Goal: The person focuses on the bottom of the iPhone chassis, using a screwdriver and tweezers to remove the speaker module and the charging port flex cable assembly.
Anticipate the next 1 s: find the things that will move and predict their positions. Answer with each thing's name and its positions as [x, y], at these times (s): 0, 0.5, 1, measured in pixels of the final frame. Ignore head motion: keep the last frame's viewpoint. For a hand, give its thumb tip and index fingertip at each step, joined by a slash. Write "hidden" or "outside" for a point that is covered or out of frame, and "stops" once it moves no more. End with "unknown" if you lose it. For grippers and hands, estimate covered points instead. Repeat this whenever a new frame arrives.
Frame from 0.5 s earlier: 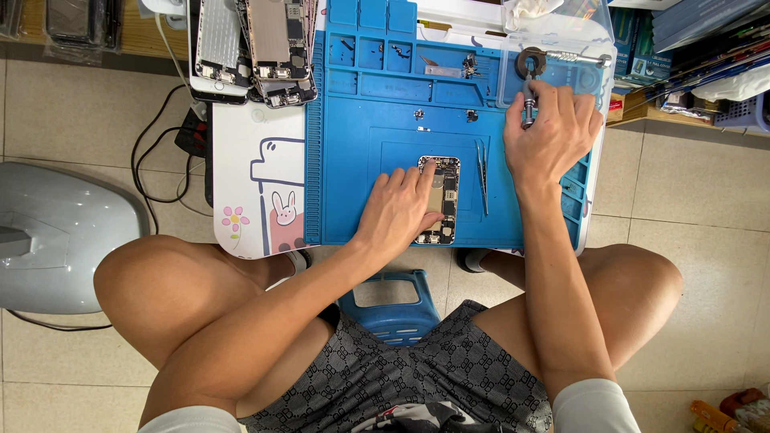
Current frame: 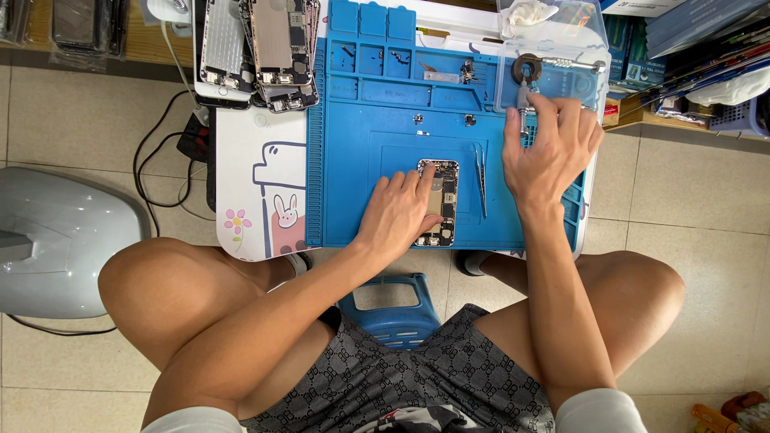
right hand: [518, 106]/[529, 100] [479, 171]/[487, 157] [498, 180]/[486, 178]

